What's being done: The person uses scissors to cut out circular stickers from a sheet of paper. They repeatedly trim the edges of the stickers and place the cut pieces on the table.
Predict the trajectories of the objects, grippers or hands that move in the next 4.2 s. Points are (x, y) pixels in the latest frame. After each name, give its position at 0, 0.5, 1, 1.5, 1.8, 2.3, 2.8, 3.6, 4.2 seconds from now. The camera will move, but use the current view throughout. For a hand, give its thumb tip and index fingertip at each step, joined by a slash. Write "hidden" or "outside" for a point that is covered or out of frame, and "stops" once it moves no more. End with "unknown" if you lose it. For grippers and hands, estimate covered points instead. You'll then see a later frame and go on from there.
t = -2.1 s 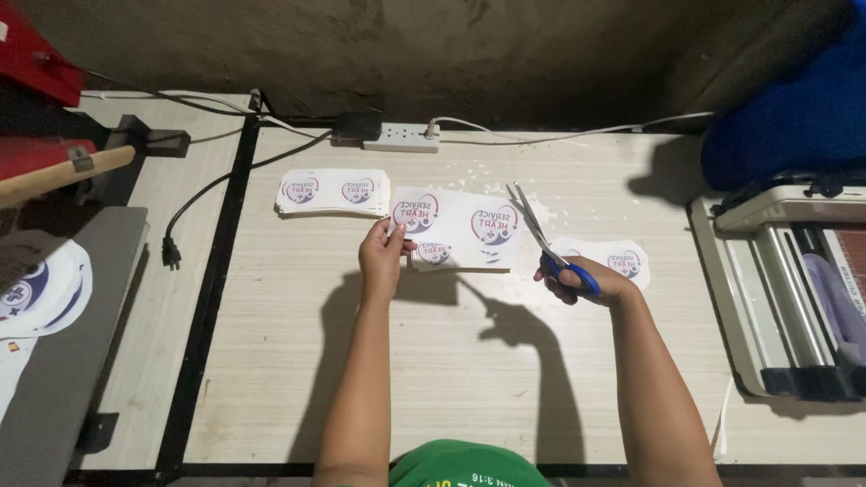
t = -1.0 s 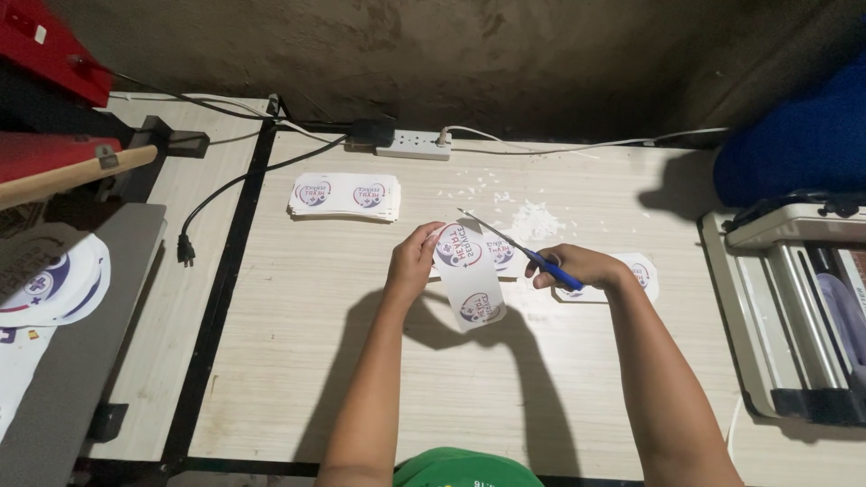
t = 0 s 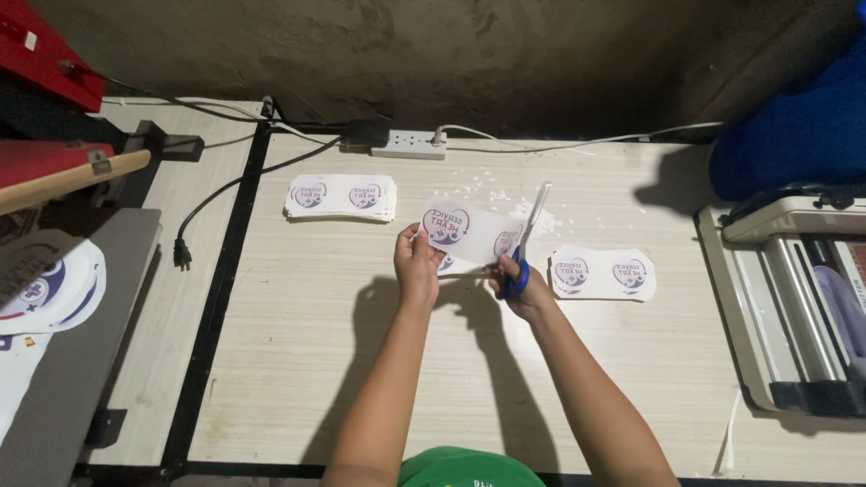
blue-handled scissors: (524, 241) (542, 224) (516, 256) (522, 257) (512, 267) (511, 264) (509, 264) (551, 217) (676, 241)
white sheet with two round logos: (474, 233) (483, 263) (471, 258) (458, 247) (437, 222) (432, 220) (433, 222) (500, 265) (596, 255)
left hand: (421, 231)/(423, 226) (478, 248)/(466, 233) (456, 241)/(458, 240) (433, 238)/(431, 233) (412, 234)/(409, 229) (409, 232)/(407, 227) (410, 233)/(407, 227) (490, 261)/(489, 250) (549, 250)/(554, 241)
right hand: (501, 254)/(495, 261) (516, 250)/(522, 246) (520, 289)/(501, 286) (515, 283)/(509, 285) (521, 301)/(500, 302) (522, 293)/(500, 299) (519, 293)/(500, 299) (542, 244)/(544, 242) (643, 257)/(652, 257)

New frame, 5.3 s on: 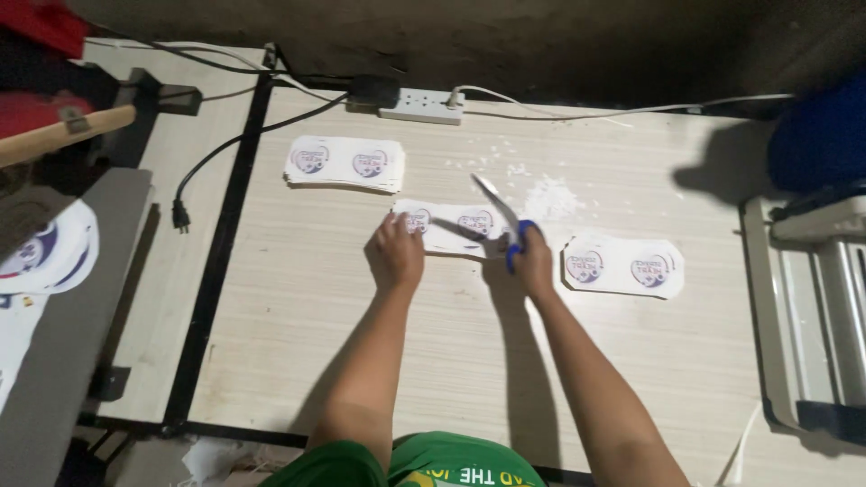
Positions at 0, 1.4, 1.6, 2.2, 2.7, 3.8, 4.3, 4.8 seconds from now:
blue-handled scissors: (513, 221) (527, 229) (529, 228) (529, 231) (532, 229) (600, 214) (555, 242) (561, 251)
white sheet with two round logos: (448, 225) (479, 225) (480, 224) (481, 223) (481, 225) (520, 207) (458, 202) (465, 201)
left hand: (423, 232)/(410, 216) (430, 230)/(433, 229) (435, 232)/(434, 229) (431, 232)/(432, 228) (438, 230)/(441, 239) (467, 214)/(465, 203) (452, 216)/(458, 217) (459, 217)/(464, 215)
right hand: (519, 247)/(523, 231) (532, 255)/(537, 247) (526, 254)/(535, 248) (518, 256)/(534, 252) (522, 256)/(535, 251) (565, 224)/(573, 218) (546, 272)/(540, 263) (577, 294)/(551, 286)

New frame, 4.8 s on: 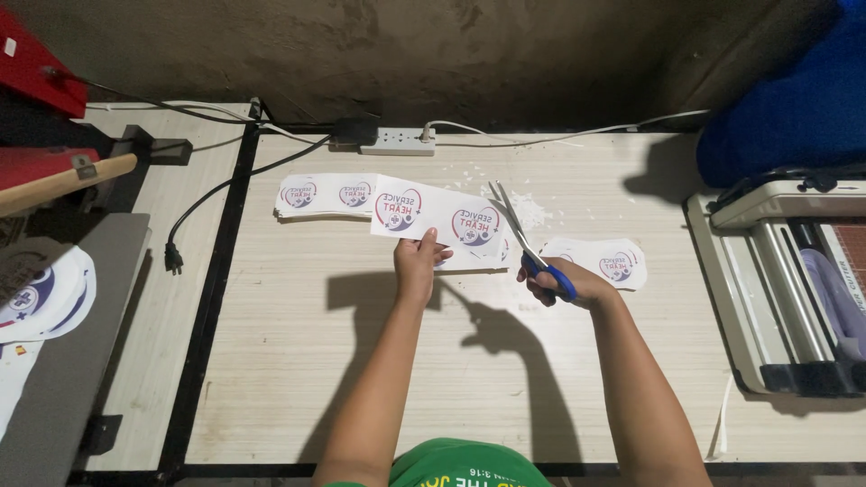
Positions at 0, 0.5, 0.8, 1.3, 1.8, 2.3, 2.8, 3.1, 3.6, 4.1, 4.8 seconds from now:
blue-handled scissors: (525, 245) (530, 248) (532, 246) (532, 235) (545, 218) (553, 205) (531, 244) (534, 244) (533, 250) (533, 240) (531, 241)
white sheet with two round logos: (436, 215) (433, 214) (460, 236) (465, 243) (480, 272) (467, 226) (445, 219) (444, 218) (437, 216) (466, 250) (465, 255)
left hand: (432, 229)/(437, 227) (432, 231)/(434, 229) (445, 238)/(438, 220) (451, 240)/(448, 222) (468, 259)/(470, 242) (484, 259)/(493, 253) (442, 233)/(444, 229) (441, 232)/(444, 229) (436, 233)/(435, 235) (452, 242)/(453, 243) (452, 244)/(452, 242)
right hand: (543, 277)/(521, 280) (532, 280)/(528, 284) (541, 276)/(529, 279) (542, 269)/(533, 272) (528, 249)/(533, 251) (520, 227)/(524, 233) (542, 278)/(523, 279) (548, 282)/(530, 281) (539, 287)/(535, 287) (539, 274)/(530, 273) (530, 269)/(535, 276)

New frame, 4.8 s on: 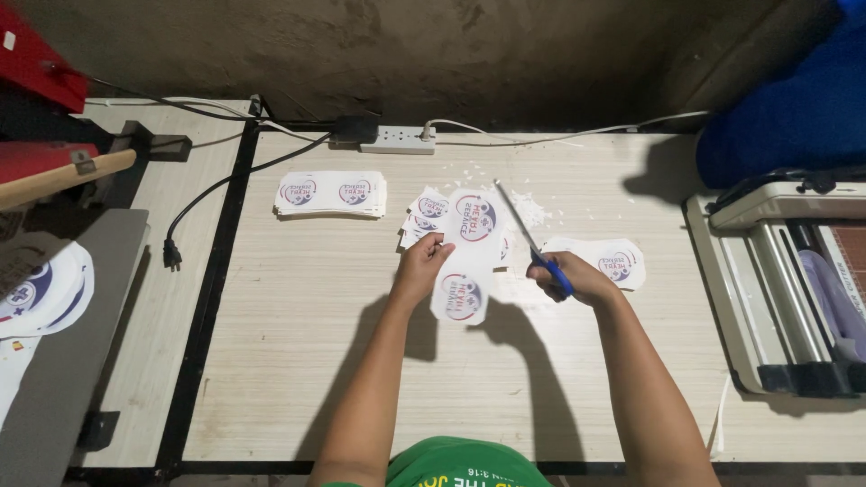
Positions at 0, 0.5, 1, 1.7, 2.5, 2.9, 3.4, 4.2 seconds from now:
blue-handled scissors: (532, 243) (558, 234) (675, 254) (655, 253) (477, 254) (499, 253) (494, 264) (505, 253)
white sheet with two round logos: (467, 257) (491, 297) (594, 273) (598, 266) stops
white sheet with two round logos: hidden (467, 216) (467, 216) (467, 216) (461, 218) (453, 245) (456, 247) (462, 251)
stack of white logo sheets: (433, 219) (433, 219) (433, 219) (433, 219) (458, 233) (454, 243) (454, 248) (481, 272)
left hand: (453, 246)/(453, 244) (475, 290)/(474, 278) (558, 263)/(551, 246) (550, 262)/(547, 249) (422, 209)/(415, 204) (411, 249)/(404, 243) (437, 270)/(431, 250) (438, 272)/(423, 247)
right hand: (530, 271)/(535, 278) (545, 263)/(548, 262) (649, 271)/(655, 272) (646, 271)/(658, 263) (492, 274)/(492, 246) (498, 273)/(506, 263) (506, 286)/(509, 264) (515, 271)/(513, 263)

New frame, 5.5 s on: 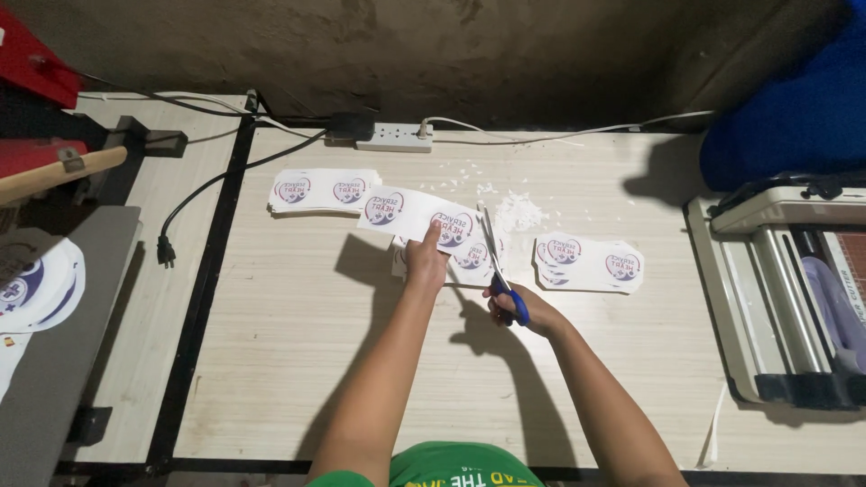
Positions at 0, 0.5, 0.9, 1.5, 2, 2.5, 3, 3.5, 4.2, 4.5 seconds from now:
blue-handled scissors: (494, 262) (494, 252) (509, 243) (526, 216) (525, 177) (518, 177) (492, 225) stops
white sheet with two round logos: (417, 216) (423, 215) (462, 211) (468, 215) (465, 247) (431, 202) (405, 188) stops
left hand: (437, 222)/(441, 218) (443, 221)/(447, 217) (463, 233)/(443, 187) (460, 233)/(449, 189) (452, 259)/(459, 213) (435, 215)/(443, 215) (409, 203)/(413, 204) stops
right hand: (501, 297)/(486, 296) (498, 284)/(491, 292) (520, 267)/(501, 276) (538, 238)/(520, 251) (503, 211)/(506, 207) (485, 204)/(491, 201) (505, 249)/(486, 259) stops

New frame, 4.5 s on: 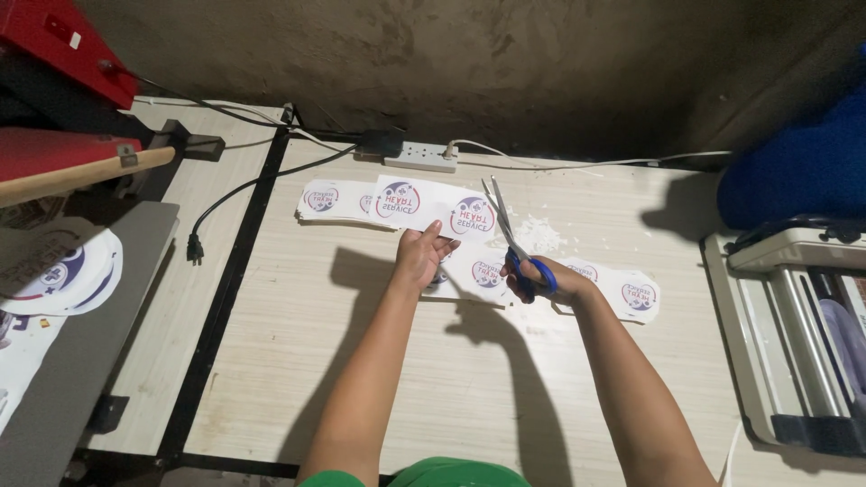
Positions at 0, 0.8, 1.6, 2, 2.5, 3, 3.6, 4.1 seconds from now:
blue-handled scissors: (510, 239) (511, 242) (514, 239) (512, 240) (525, 226) (655, 258) (663, 274) (476, 253)
white sheet with two round logos: (434, 207) (459, 257) (456, 254) (455, 252) (462, 286) (574, 272) (606, 289) (593, 290)
left hand: (438, 221)/(445, 220) (450, 255)/(450, 226) (449, 252)/(447, 219) (448, 250)/(443, 219) (457, 280)/(466, 252) (522, 278)/(528, 267) (506, 273)/(510, 264) (414, 269)/(401, 256)
right hand: (524, 263)/(505, 277) (532, 261)/(507, 279) (532, 256)/(510, 274) (527, 258)/(512, 276) (507, 255)/(509, 253) (623, 273)/(630, 270) (653, 296)/(669, 288) (481, 276)/(483, 265)

